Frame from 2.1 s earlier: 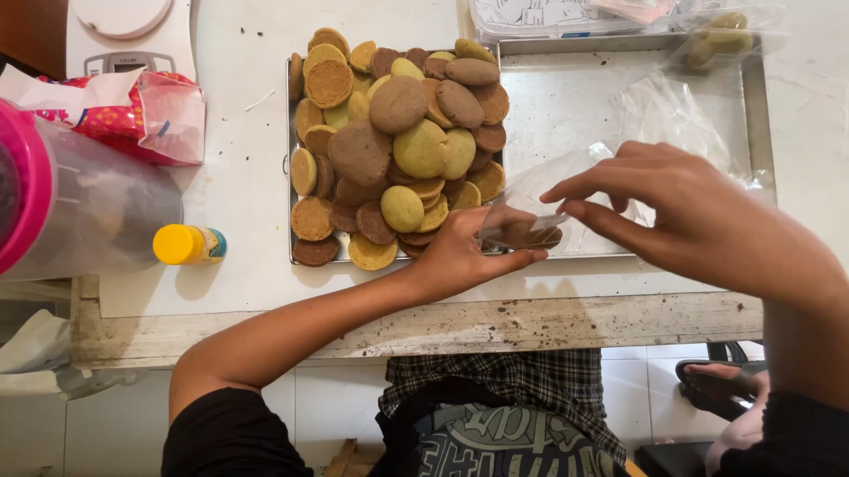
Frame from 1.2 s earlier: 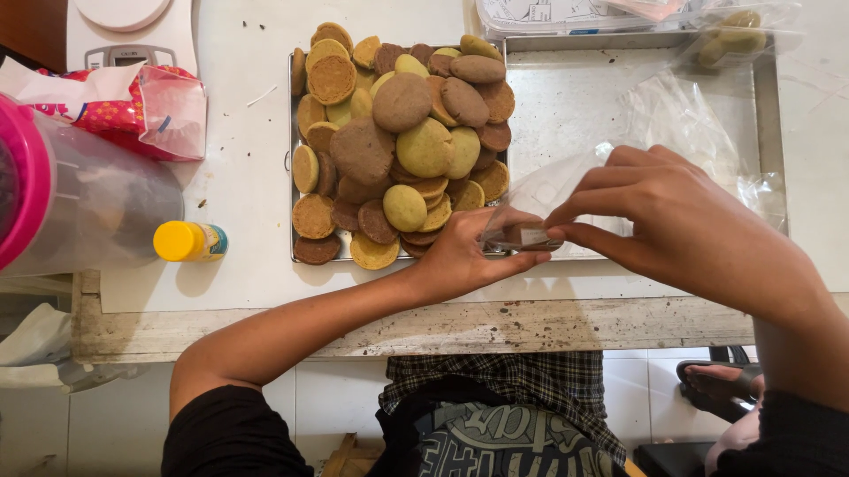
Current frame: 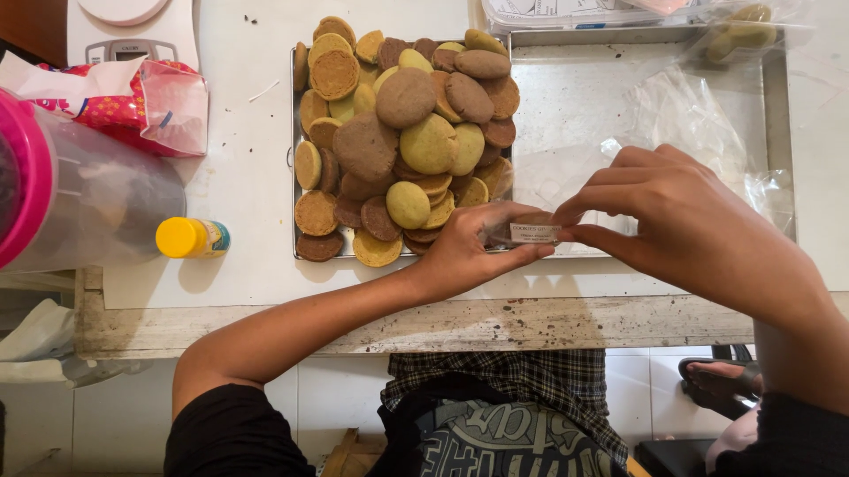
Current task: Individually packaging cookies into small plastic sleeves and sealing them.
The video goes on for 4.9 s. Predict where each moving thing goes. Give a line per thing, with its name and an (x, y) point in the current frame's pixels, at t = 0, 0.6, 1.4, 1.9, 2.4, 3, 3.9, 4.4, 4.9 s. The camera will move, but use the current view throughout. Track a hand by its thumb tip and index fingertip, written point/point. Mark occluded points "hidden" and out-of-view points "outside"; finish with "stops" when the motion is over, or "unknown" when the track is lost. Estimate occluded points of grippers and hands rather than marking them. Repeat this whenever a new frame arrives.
clear labelled sleeve with brown cookies: (529, 225) (530, 223) (529, 216) (533, 216) (527, 210) (531, 201) (546, 198) (546, 197) (549, 181)
left hand: (546, 254)/(550, 220) (543, 251)/(549, 218) (533, 237)/(547, 205) (507, 208)/(548, 187) (538, 241)/(542, 202) (498, 185)/(537, 157) (521, 178)/(529, 163) (493, 173)/(513, 181) (512, 181)/(522, 156)
right hand: (571, 241)/(563, 230) (566, 260)/(570, 233) (566, 236)/(585, 143) (567, 200)/(566, 192) (557, 188)/(551, 183) (559, 192)/(561, 169) (586, 178)/(589, 161) (599, 175)/(596, 181) (602, 166)/(603, 181)

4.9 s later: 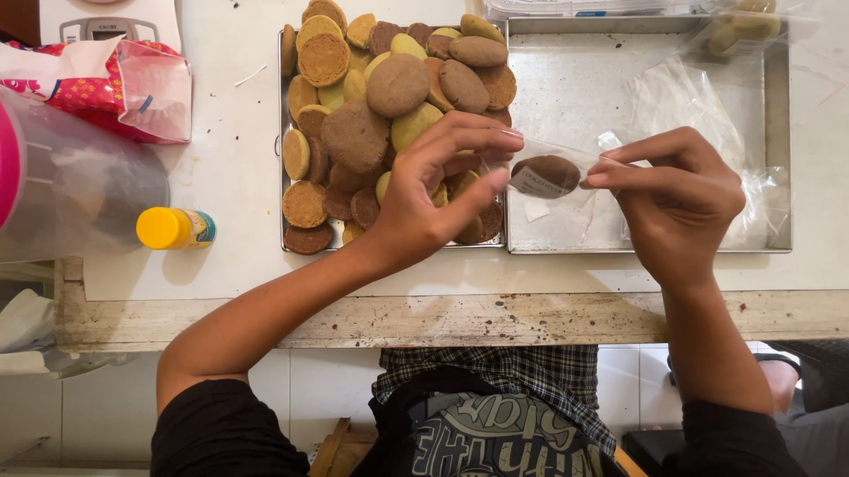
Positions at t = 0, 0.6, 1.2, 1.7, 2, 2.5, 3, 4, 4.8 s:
clear labelled sleeve with brown cookies: (544, 175) (545, 174) (547, 177) (555, 177) (559, 177) (533, 194) (521, 200) (533, 208) (764, 32)
left hand: (505, 175)/(516, 149) (521, 187)/(517, 136) (525, 191)/(514, 140) (522, 186)/(516, 175) (523, 184)/(510, 178) (537, 215)/(527, 178) (541, 222)/(527, 171) (541, 238)/(522, 136) (548, 242)/(533, 161)
right hand: (599, 160)/(599, 176) (655, 170)/(630, 112) (579, 175)/(589, 166) (595, 170)/(605, 165) (602, 167)/(601, 163) (587, 191)/(580, 164) (577, 181)/(575, 186) (546, 233)/(560, 193) (786, 43)/(783, 43)

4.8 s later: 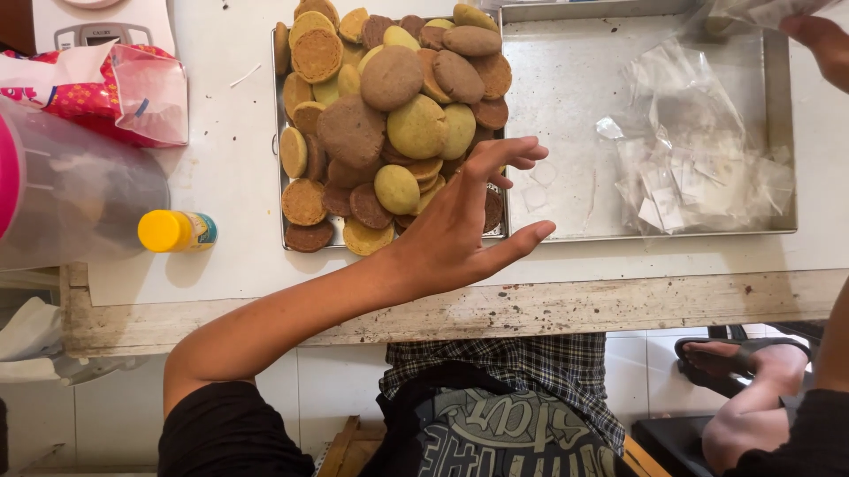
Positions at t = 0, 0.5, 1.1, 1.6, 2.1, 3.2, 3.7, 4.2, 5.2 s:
clear labelled sleeve with brown cookies: (763, 12) (729, 25) (729, 37) stops
empty clear plastic sleeve: hidden hidden hidden (709, 153) (639, 208) (558, 232) (558, 234) (556, 213) (570, 208)
left hand: (546, 232)/(528, 151) (545, 229)/(542, 158) (545, 231)/(541, 161) (546, 236)/(545, 168) (556, 257)/(549, 166) (537, 198)/(535, 189) (542, 206)/(540, 194) (543, 204)/(571, 180) (537, 198)/(569, 183)
right hand: (786, 22)/(783, 22) (739, 36)/(761, 16) (709, 86)/(756, 63) (717, 110)/(736, 87) (673, 205)/(660, 140) (602, 188)/(587, 154) (584, 192)/(610, 159) (565, 218)/(580, 188) (595, 193)/(593, 179)

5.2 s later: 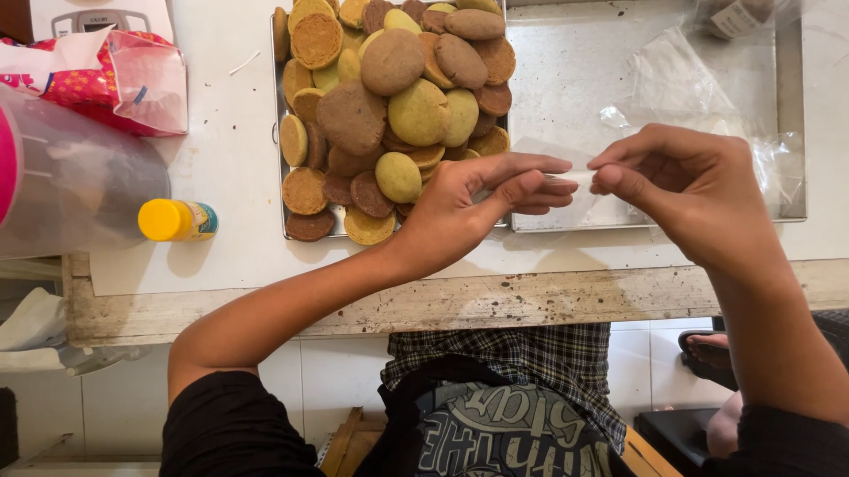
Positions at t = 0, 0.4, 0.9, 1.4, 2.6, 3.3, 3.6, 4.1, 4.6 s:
empty clear plastic sleeve: (573, 192) (584, 173) (558, 122) (604, 165) (592, 166) (601, 158) (593, 165) (589, 162) (586, 158)
left hand: (539, 181)/(572, 166) (545, 188)/(572, 182) (516, 154)/(561, 124) (543, 196)/(558, 147) (544, 193)/(524, 196) (524, 164)/(510, 178) (521, 163)/(505, 181) (515, 157)/(513, 161) (506, 143)/(511, 135)
right hand: (598, 177)/(596, 164) (614, 114)/(641, 79) (581, 175)/(590, 127) (635, 151)/(620, 142) (654, 110)/(667, 128) (666, 124)/(683, 102) (649, 170)/(659, 116) (647, 179)/(657, 180) (658, 147)/(662, 148)

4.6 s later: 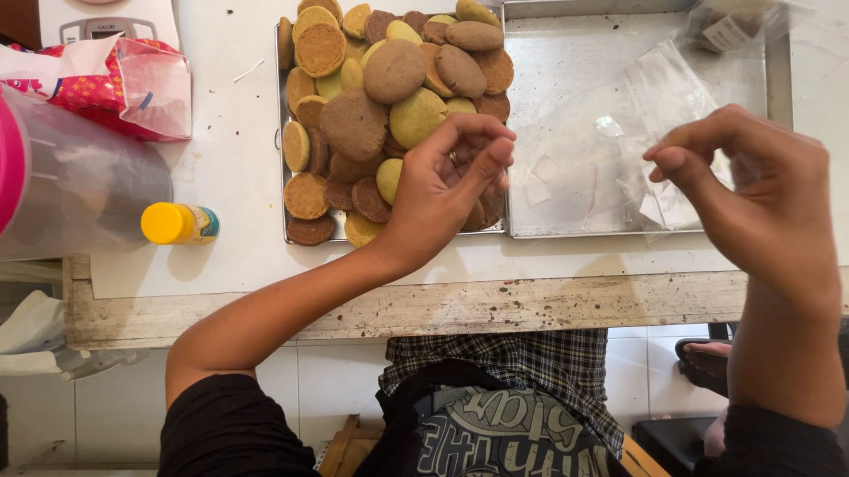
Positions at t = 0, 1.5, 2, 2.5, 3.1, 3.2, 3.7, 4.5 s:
empty clear plastic sleeve: (584, 166) (582, 194) (580, 197) (583, 182) (572, 176) (567, 173) (573, 168) (595, 163)
left hand: (506, 151)/(511, 143) (524, 187)/(504, 203) (532, 198)/(523, 105) (534, 187)/(520, 118) (525, 188)/(509, 135) (515, 181)/(498, 131) (531, 193)/(505, 141) (526, 199)/(521, 182)
right hand: (653, 156)/(656, 157) (671, 162)/(610, 178) (661, 148)/(600, 187) (687, 158)/(588, 161) (570, 236)/(566, 193) (564, 219)/(563, 198) (583, 194)/(576, 192) (575, 200)/(572, 190)

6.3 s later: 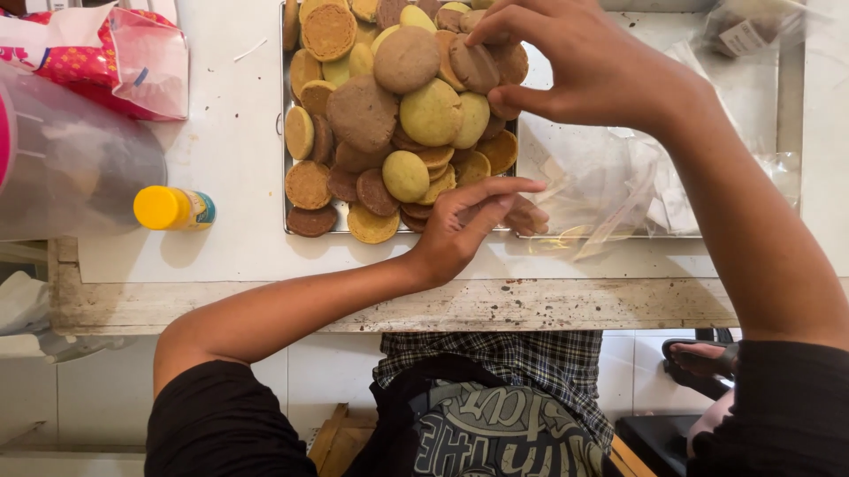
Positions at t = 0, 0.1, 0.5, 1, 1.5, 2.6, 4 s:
empty clear plastic sleeve: (584, 201) (589, 194) (587, 163) (583, 164) (579, 160) (571, 155) (585, 171)
oval brown cookie: (474, 64) (474, 63) (474, 60) (480, 29) (497, 32) hidden (606, 133)
left hand: (511, 202)/(539, 185) (509, 200)/(538, 185) (508, 192)/(541, 188) (511, 197)/(536, 193) (509, 195)/(535, 193) (506, 191)/(537, 173) (504, 180)/(546, 136)
right hand: (496, 100)/(476, 43) (488, 107)/(472, 40) (486, 90)/(457, 37) (493, 46)/(492, 17) (503, 64)/(500, 20) unknown

